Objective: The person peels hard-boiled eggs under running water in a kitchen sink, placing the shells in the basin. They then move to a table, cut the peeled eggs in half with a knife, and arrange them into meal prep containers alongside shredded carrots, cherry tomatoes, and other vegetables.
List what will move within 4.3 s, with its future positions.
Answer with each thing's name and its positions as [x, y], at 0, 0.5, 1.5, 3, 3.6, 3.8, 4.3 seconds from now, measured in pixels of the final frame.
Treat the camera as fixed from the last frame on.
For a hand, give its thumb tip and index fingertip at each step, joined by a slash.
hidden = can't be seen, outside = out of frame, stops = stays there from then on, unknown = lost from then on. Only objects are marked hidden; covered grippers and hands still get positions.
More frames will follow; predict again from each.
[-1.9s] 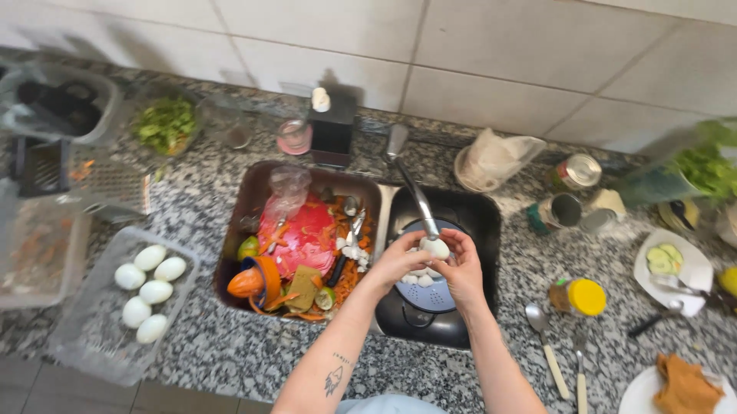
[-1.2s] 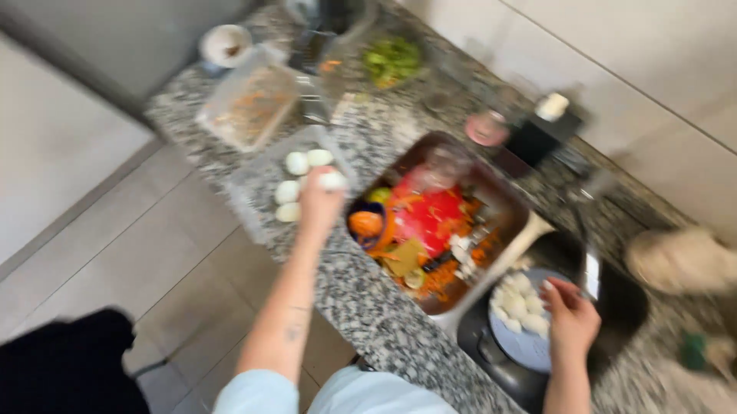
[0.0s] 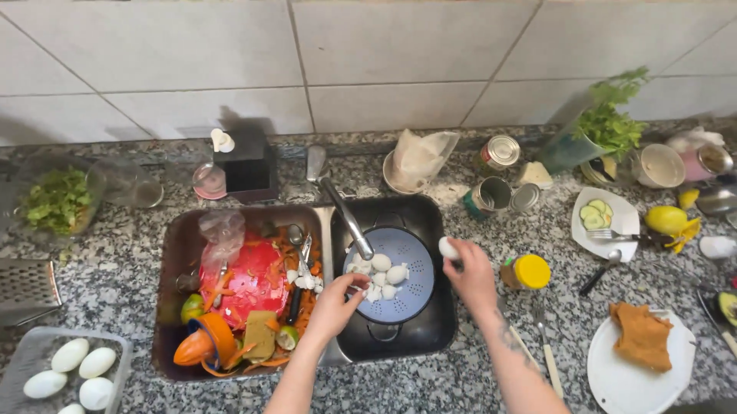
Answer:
hard-boiled egg: [449, 248] [366, 257] [450, 242] [374, 261] [374, 263] stops
left hand: [362, 293]/[370, 281] [359, 257]/[358, 242] [372, 274]/[371, 260] [361, 254]/[366, 245] [367, 260]/[362, 251] [366, 265]/[361, 251] [365, 269]/[353, 263]
right hand: [446, 261]/[449, 240] [372, 264]/[374, 245] [451, 250]/[452, 232] [375, 266]/[379, 247] [385, 259]/[375, 253] [385, 260]/[376, 253] [378, 274]/[376, 253]

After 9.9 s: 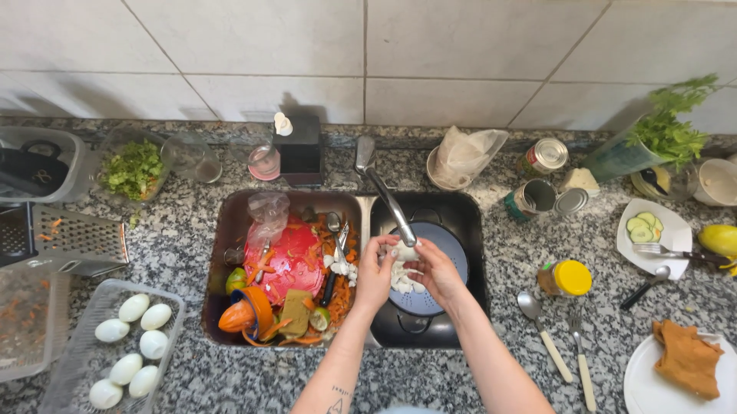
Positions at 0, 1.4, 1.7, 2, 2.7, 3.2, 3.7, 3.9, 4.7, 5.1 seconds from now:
hard-boiled egg: [407, 250] [311, 293] [111, 346] [109, 350] [103, 360] stops
hard-boiled egg: hidden [412, 285] [412, 285] [429, 270] [490, 243] [490, 241] [402, 243] [403, 245] [409, 252] [413, 251]
left hand: [396, 249]/[396, 246] [339, 284]/[331, 264] [149, 330]/[118, 327] [162, 316]/[121, 307] [383, 276]/[388, 264] [386, 279]/[388, 271] [400, 247]/[398, 228] [401, 249]/[400, 230] [402, 249]/[402, 238] [406, 249]/[407, 236]
right hand: [417, 246]/[409, 240] [380, 248]/[386, 232] [409, 245]/[410, 235] [441, 276]/[433, 265] [489, 253]/[490, 231] [485, 244]/[489, 231] [409, 252]/[407, 237] [409, 249]/[408, 235] [421, 244]/[409, 241] [424, 236]/[405, 249]

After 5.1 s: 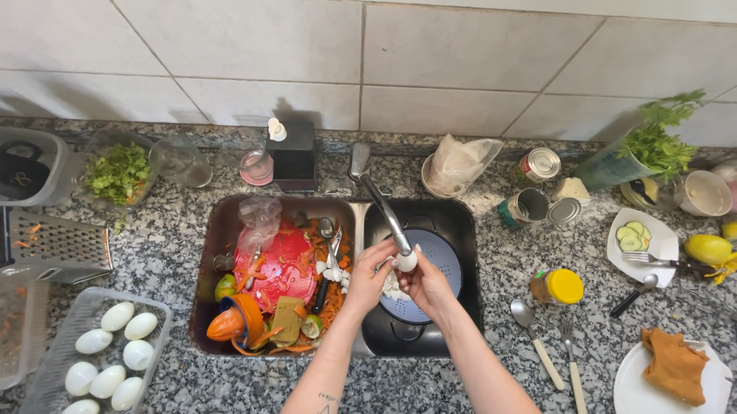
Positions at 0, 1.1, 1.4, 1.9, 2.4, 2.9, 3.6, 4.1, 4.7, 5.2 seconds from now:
left hand: [398, 259]/[399, 246] [398, 260]/[401, 251] [399, 260]/[401, 259] [396, 262]/[393, 263] [399, 265]/[398, 252] [400, 263]/[394, 250] [398, 263]/[396, 247] [398, 264]/[396, 247] [397, 259]/[394, 250] [395, 262]/[394, 254]
right hand: [416, 245]/[396, 258] [413, 243]/[396, 261] [412, 247]/[393, 262] [417, 244]/[394, 250] [417, 251]/[403, 252] [415, 253]/[406, 246] [404, 269]/[410, 247] [397, 275]/[403, 249] [406, 260]/[401, 247] [406, 258]/[402, 243]

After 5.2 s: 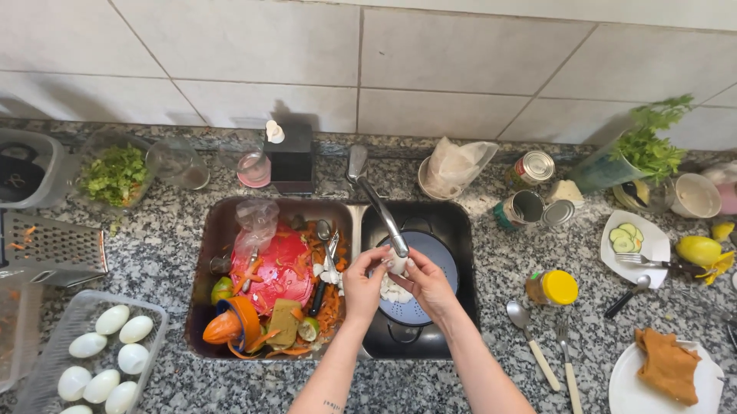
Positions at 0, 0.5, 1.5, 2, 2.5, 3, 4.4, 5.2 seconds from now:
hard-boiled egg: [397, 261] [414, 249] [398, 262] [400, 261] [399, 261] [404, 254] [395, 259] [419, 255]
left hand: [392, 263]/[391, 255] [386, 266]/[384, 265] [391, 261]/[384, 259] [390, 261]/[390, 256] [395, 266]/[389, 252] [390, 264]/[393, 254] [389, 264]/[387, 253] [408, 270]/[405, 246]
right hand: [403, 259]/[399, 244] [418, 252]/[419, 236] [406, 259]/[401, 248] [406, 260]/[406, 247] [404, 261]/[403, 246] [403, 255]/[404, 240] [402, 253]/[396, 244] [430, 248]/[421, 246]

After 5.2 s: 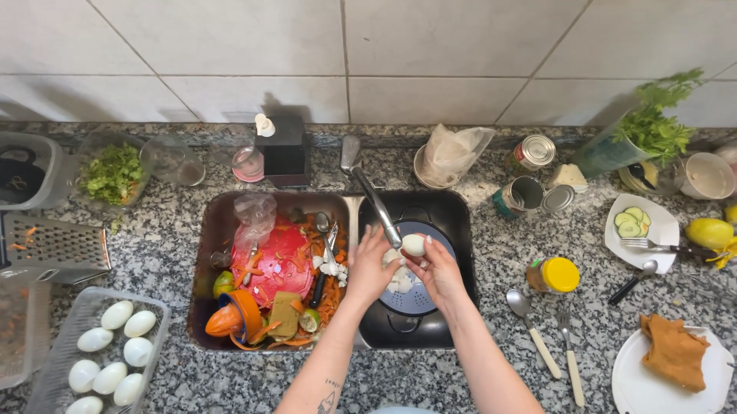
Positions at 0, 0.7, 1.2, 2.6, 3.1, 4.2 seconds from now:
hard-boiled egg: [415, 245] [360, 303] [91, 349] [97, 344] stops
hard-boiled egg: hidden hidden hidden [479, 260] [460, 250] [395, 251]
left hand: [402, 260]/[400, 237] [364, 312]/[361, 292] [116, 342]/[95, 337] [400, 266]/[404, 251] [406, 287]/[407, 278] [394, 254]/[388, 240]
right hand: [425, 238]/[417, 236] [378, 251]/[375, 230] [411, 269]/[407, 253] [480, 270]/[480, 248] [462, 260]/[465, 240] [408, 247]/[399, 241]

